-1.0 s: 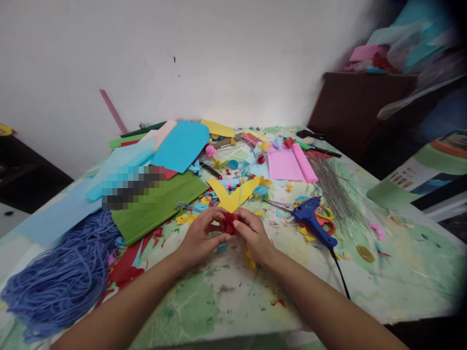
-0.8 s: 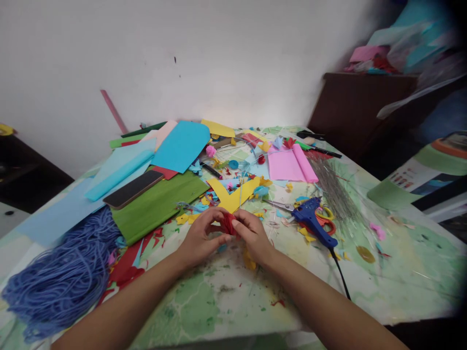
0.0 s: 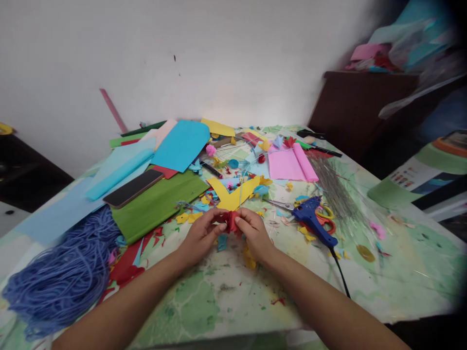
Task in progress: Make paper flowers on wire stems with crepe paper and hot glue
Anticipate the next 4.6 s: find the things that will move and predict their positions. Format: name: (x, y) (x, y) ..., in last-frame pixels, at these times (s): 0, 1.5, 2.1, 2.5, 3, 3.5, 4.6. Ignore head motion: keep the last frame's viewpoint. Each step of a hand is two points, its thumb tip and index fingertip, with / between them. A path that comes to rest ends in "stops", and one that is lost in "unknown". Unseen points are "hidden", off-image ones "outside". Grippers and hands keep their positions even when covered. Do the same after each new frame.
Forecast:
left hand: (226, 225)/(229, 215) (227, 231)/(228, 213) (222, 224)/(227, 214) (229, 240)/(232, 214) (228, 232)/(227, 213) (221, 223)/(227, 213) (228, 230)/(229, 216)

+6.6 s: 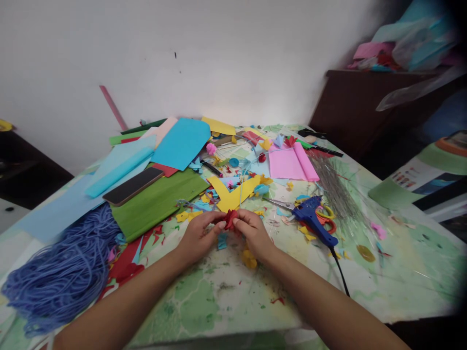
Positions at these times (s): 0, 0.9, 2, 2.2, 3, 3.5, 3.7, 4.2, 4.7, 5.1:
left hand: (225, 224)/(227, 217) (227, 227)/(227, 217) (222, 220)/(226, 216) (221, 219)/(225, 218) (222, 222)/(224, 224) (221, 220)/(222, 228) (221, 220)/(222, 227) (228, 229)/(227, 208) (222, 221)/(227, 211) (220, 217)/(227, 212)

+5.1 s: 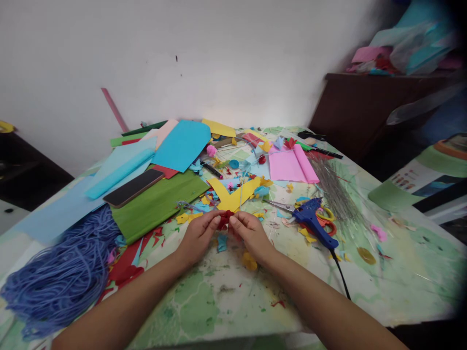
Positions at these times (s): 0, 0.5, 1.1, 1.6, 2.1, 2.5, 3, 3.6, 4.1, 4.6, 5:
red crepe paper flower: (225, 219) (227, 221) (226, 215) (222, 221) (222, 220) (221, 221) (221, 223) (216, 215) stops
left hand: (220, 219)/(227, 214) (221, 221)/(226, 214) (221, 221)/(221, 205) (222, 217)/(223, 204) (223, 217)/(224, 205) (223, 216)/(224, 205) (223, 217)/(224, 206) (216, 210)/(217, 201) (215, 212)/(218, 203) stops
right hand: (229, 217)/(233, 229) (230, 224)/(232, 229) (233, 223)/(234, 229) (230, 229)/(231, 234) (233, 223)/(223, 221) (232, 223)/(225, 226) (233, 222)/(228, 228) (234, 221)/(230, 224) (239, 211)/(233, 209) (239, 212)/(235, 209) (241, 210)/(237, 211)

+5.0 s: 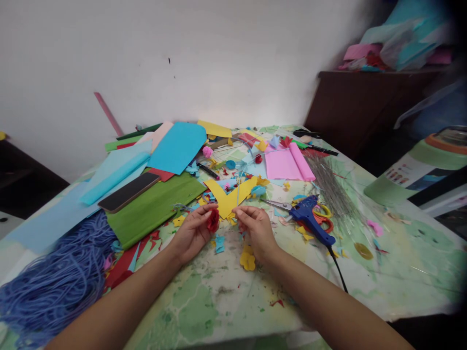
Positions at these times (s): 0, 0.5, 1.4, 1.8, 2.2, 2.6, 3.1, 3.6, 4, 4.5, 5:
red crepe paper flower: (213, 220) (213, 220) (215, 222) (216, 231) (217, 231) (217, 231) (216, 232) (215, 232) (218, 235) (217, 239) (213, 221)
left hand: (214, 214)/(216, 205) (214, 215)/(216, 206) (217, 216)/(218, 208) (218, 225)/(219, 214) (217, 224)/(220, 218) (216, 222)/(218, 222) (213, 218)/(213, 221) (208, 214)/(209, 209) (218, 224)/(217, 228) (220, 227)/(216, 233) (213, 209)/(212, 220)
right hand: (237, 211)/(233, 212) (239, 217)/(235, 216) (237, 213)/(233, 212) (231, 223)/(224, 213) (224, 229)/(217, 219) (223, 231)/(215, 221) (232, 218)/(228, 211) (227, 222)/(226, 226) (228, 221)/(228, 225) (228, 221)/(227, 224) (225, 224)/(223, 224)

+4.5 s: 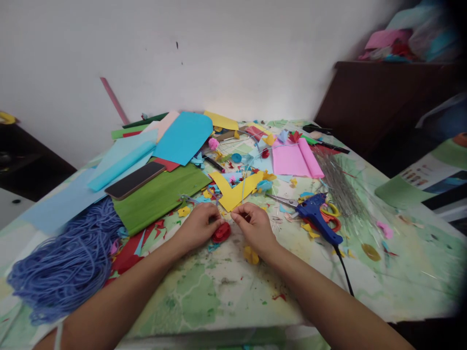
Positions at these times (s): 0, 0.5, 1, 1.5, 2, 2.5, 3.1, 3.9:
red crepe paper flower: (221, 231) (218, 213) (224, 215) (224, 205) (227, 211) (228, 211) (229, 213) (227, 216)
left hand: (225, 220)/(220, 225) (218, 201)/(217, 212) (223, 209)/(224, 202) (222, 212)/(216, 206) (224, 216)/(220, 213) (219, 219)/(224, 218) (220, 219)/(224, 218) (225, 220)/(232, 213)

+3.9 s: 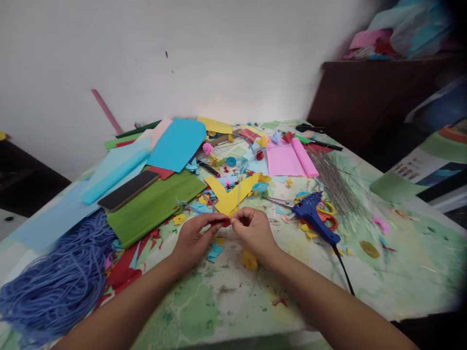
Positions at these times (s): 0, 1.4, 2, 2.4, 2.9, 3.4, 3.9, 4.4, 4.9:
left hand: (221, 226)/(227, 218) (217, 214)/(215, 207) (219, 218)/(218, 211) (217, 216)/(216, 209) (218, 216)/(217, 209) (221, 227)/(223, 217) (220, 228)/(224, 217) (220, 232)/(228, 221) (220, 225)/(223, 215)

